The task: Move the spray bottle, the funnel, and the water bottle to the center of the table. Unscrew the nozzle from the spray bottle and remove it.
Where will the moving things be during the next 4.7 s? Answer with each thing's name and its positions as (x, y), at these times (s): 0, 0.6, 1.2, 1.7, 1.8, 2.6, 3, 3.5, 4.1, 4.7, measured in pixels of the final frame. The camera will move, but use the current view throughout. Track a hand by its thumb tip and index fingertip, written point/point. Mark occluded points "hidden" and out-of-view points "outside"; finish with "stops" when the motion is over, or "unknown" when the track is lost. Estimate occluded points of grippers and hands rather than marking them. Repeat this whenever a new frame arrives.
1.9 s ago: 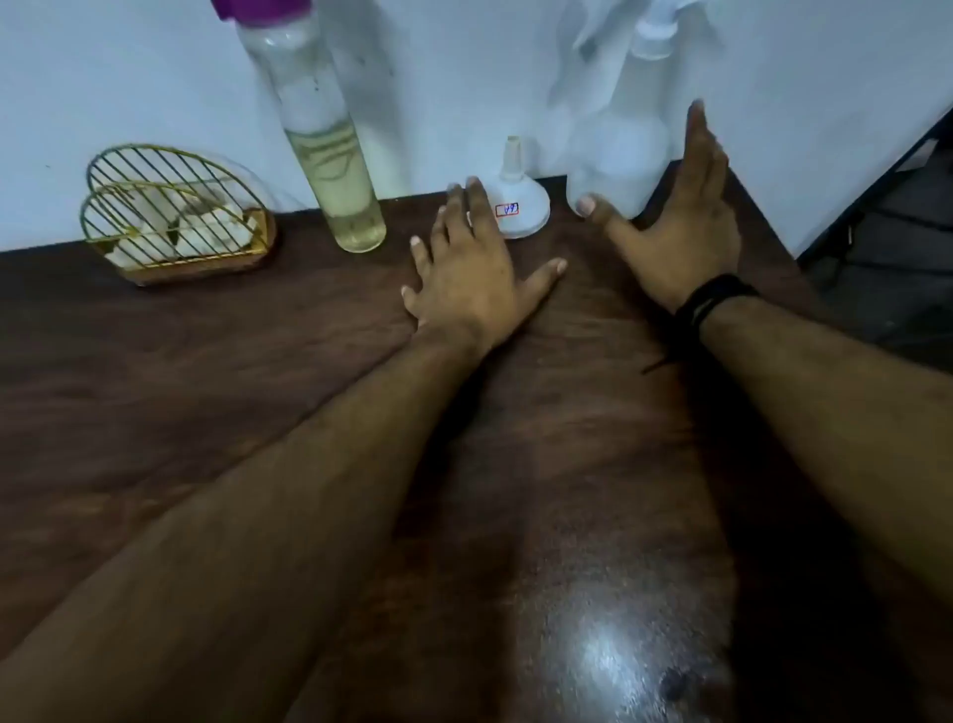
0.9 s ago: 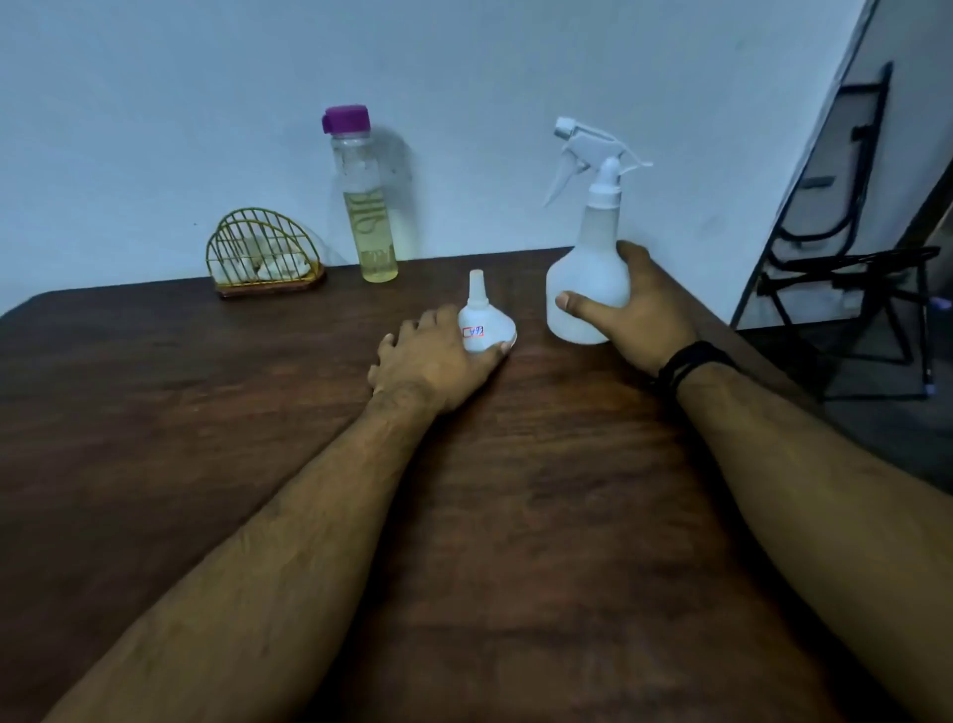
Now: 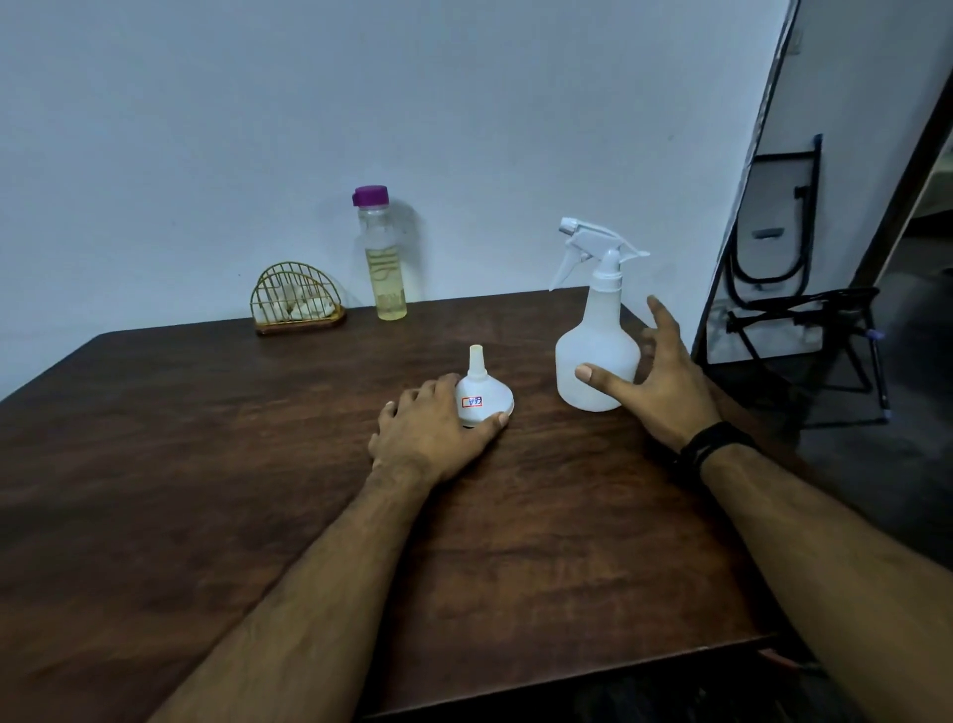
clear water bottle: (383, 261) (383, 261) (383, 261) (381, 252) (384, 251) (363, 282) (349, 328) (352, 334) (348, 343) (348, 343)
purple bottle cap: (371, 195) (371, 195) (371, 195) (371, 196) (375, 194) (348, 210) (331, 240) (336, 245) (323, 244) (323, 244)
gold wire napkin holder: (296, 301) (296, 301) (296, 301) (295, 298) (296, 298) (271, 327) (250, 378) (240, 397) stops
left hand: (504, 409)/(456, 373) (463, 407)/(425, 370) (290, 348)/(283, 322) (264, 310)/(261, 302) (264, 310)/(265, 306) (232, 349)/(239, 342) (199, 396)/(205, 393) (189, 414)/(196, 407) (169, 415)/(151, 385) (601, 343)/(593, 312)
right hand: (577, 368)/(649, 296) (437, 443)/(449, 408) (326, 335)/(362, 290) (368, 290)/(413, 255) (370, 289)/(414, 256) (343, 322)/(382, 301) (326, 378)/(377, 341) (329, 391)/(386, 347) (357, 403)/(386, 355) (588, 365)/(652, 300)

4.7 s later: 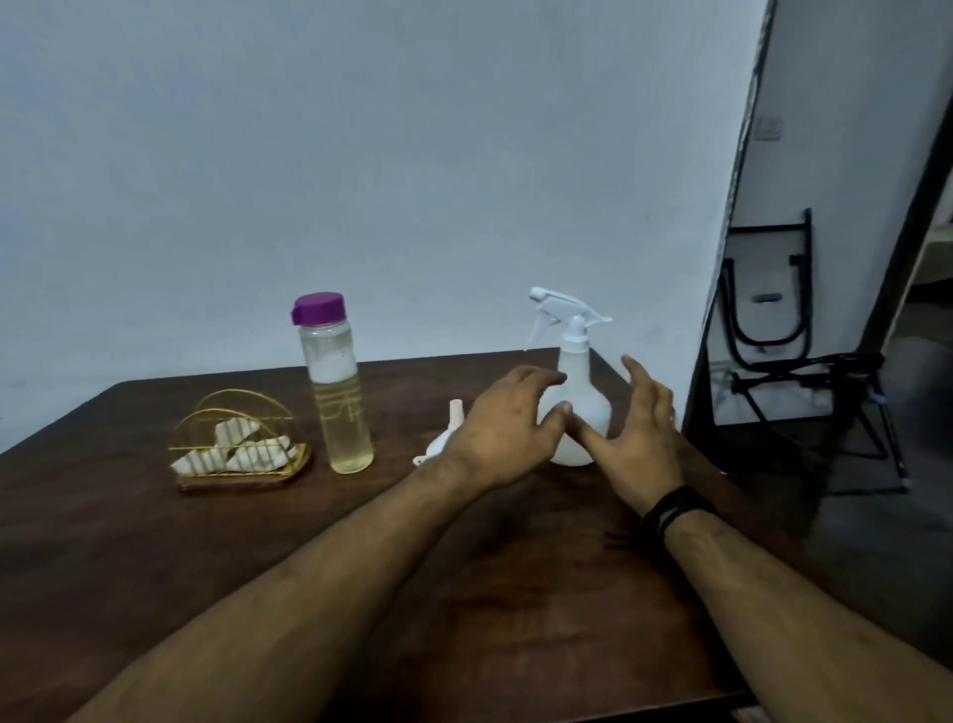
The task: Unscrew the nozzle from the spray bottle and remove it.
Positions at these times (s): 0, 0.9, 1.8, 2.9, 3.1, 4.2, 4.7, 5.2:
white spray nozzle with tube: (564, 310) (563, 306) (563, 311) (563, 314) (564, 311) (563, 294) (543, 368) (518, 465)
left hand: (565, 401)/(561, 373) (580, 334)/(580, 344) (576, 334)/(582, 348) (579, 341)/(584, 341) (574, 342)/(571, 337) (586, 321)/(584, 329) unknown
right hand: (557, 421)/(619, 362) (543, 409)/(558, 368) (538, 413)/(554, 366) (543, 414)/(558, 373) (542, 412)/(559, 374) (540, 414)/(557, 376) (536, 418)/(561, 381) (536, 414)/(556, 386)

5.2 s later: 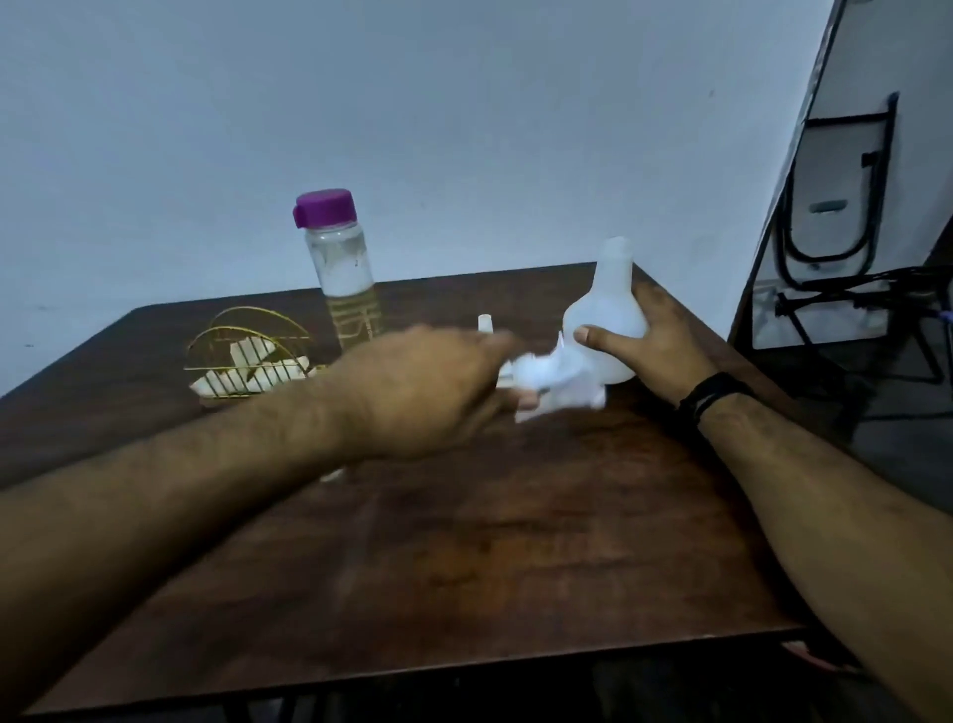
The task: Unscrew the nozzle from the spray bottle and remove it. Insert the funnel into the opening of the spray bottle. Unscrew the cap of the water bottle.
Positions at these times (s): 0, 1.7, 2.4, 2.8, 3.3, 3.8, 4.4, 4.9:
white spray nozzle with tube: (558, 379) (553, 416) stops
white funnel: (485, 325) (521, 313) (596, 168) (605, 203) stops
clear water bottle: (347, 291) (347, 291) (347, 291) (347, 291) (347, 291) (347, 291) (347, 291) (346, 314)
left hand: (532, 408)/(505, 391) (524, 351)/(537, 270) (614, 150)/(556, 126) (631, 205)/(574, 162) (640, 217)/(578, 172) (629, 251)/(556, 162) (559, 242)/(505, 140) (370, 218)/(344, 184)
right hand: (575, 327)/(596, 297) (577, 331)/(600, 293) (569, 331)/(590, 291) (566, 330)/(589, 289) (566, 330)/(587, 286) (578, 313)/(598, 273) (637, 285)/(646, 282) (607, 317)/(627, 303)

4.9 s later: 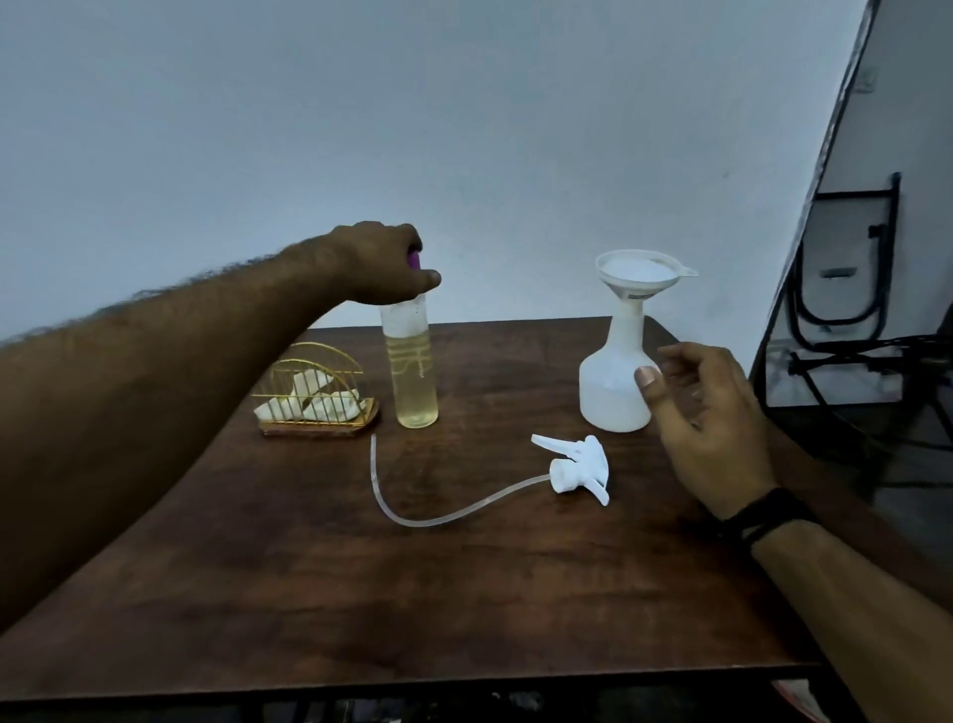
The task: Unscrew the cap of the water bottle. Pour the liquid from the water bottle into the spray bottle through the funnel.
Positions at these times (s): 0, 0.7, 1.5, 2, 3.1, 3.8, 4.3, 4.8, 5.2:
clear water bottle: (410, 355) (465, 362) (463, 356) (464, 356) (478, 346) (484, 345) (508, 238) (730, 152) (788, 261)
purple bottle cap: (410, 259) (471, 270) (460, 266) (463, 267) (407, 291) (450, 409) (444, 402) stops
left hand: (435, 274)/(412, 244) (497, 268)/(475, 269) (488, 206)/(473, 230) (499, 239)/(468, 244) (438, 299)/(412, 272) (464, 430)/(435, 381) (465, 434)/(429, 382) (625, 240)/(554, 208) (676, 275)/(592, 220)
right hand: (642, 371)/(658, 359) (429, 333)/(455, 304) (432, 330)/(463, 296) (432, 331)/(462, 297) (445, 332)/(476, 302) (449, 333)/(483, 305) (445, 201)/(508, 161) (660, 162)/(677, 113) (734, 273)/(726, 257)

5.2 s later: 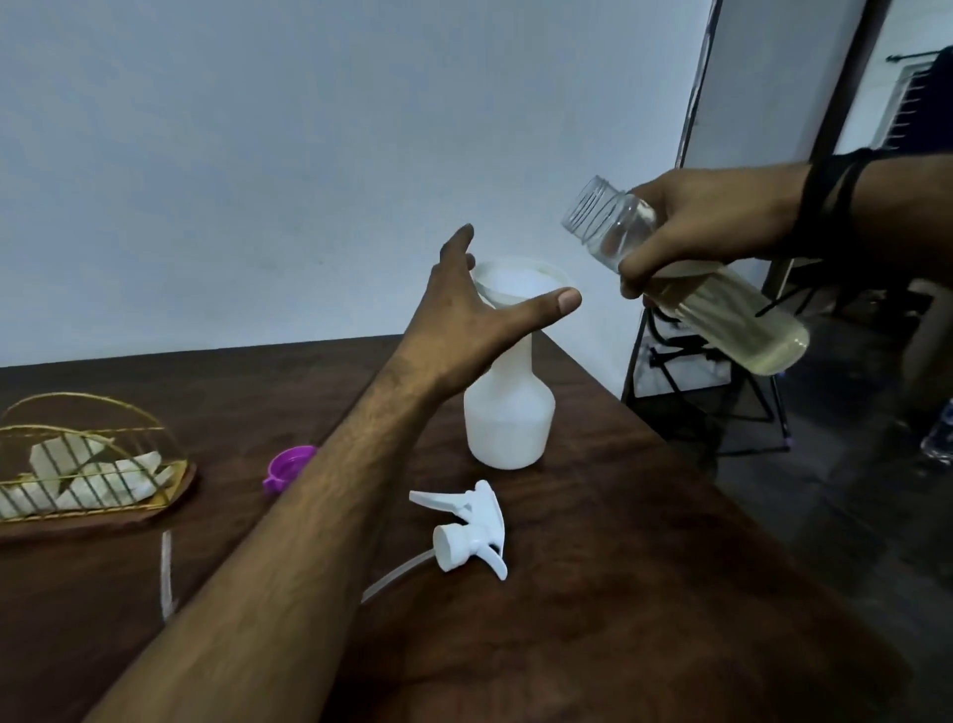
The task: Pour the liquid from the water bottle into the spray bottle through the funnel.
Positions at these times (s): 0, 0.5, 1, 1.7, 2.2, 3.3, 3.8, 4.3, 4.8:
white funnel: (520, 283) (512, 283) (503, 280) stops
left hand: (568, 293)/(467, 223) (554, 291)/(479, 244) stops
right hand: (627, 289)/(615, 270) (615, 291)/(615, 286) (606, 294)/(602, 286) (603, 291)/(593, 280) (605, 289)/(601, 279) (604, 295)/(594, 281) (605, 292)/(599, 280) (602, 287)/(602, 278) (611, 287)/(610, 277)

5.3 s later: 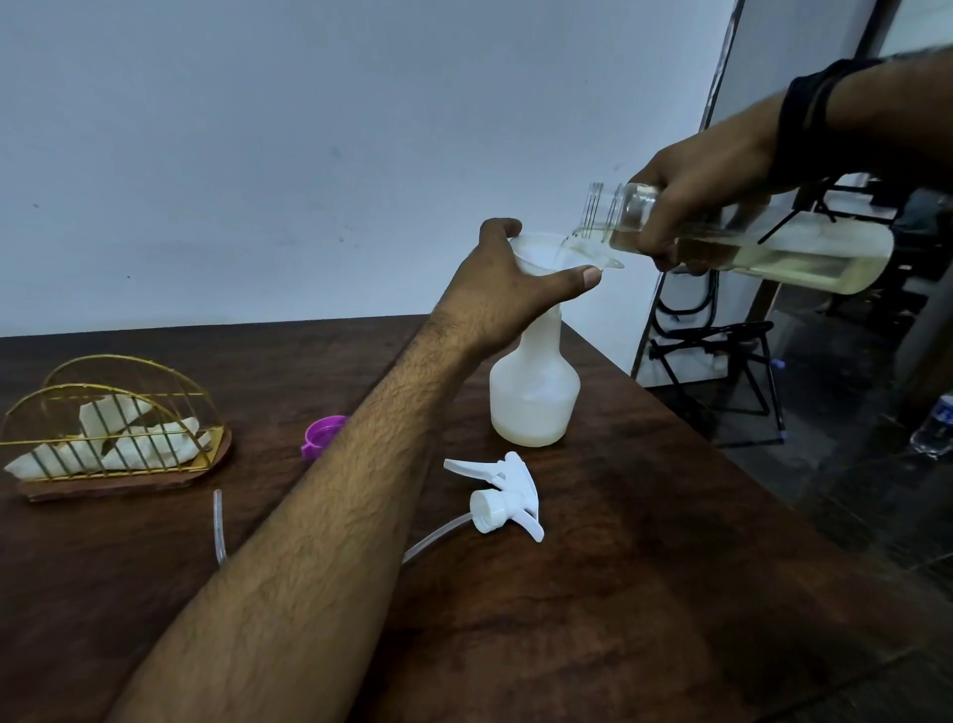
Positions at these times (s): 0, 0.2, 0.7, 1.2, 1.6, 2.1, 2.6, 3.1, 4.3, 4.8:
clear water bottle: (736, 239) (738, 238) (739, 234) (737, 229) (740, 232) (746, 232) (742, 231) (747, 231) (730, 187) hidden
right hand: (656, 262)/(647, 250) (659, 261)/(648, 250) (657, 257)/(647, 247) (653, 252)/(643, 245) (657, 258)/(654, 250) (658, 259)/(654, 251) (656, 261)/(648, 251) (658, 262)/(653, 252) (675, 256)/(655, 235) unknown

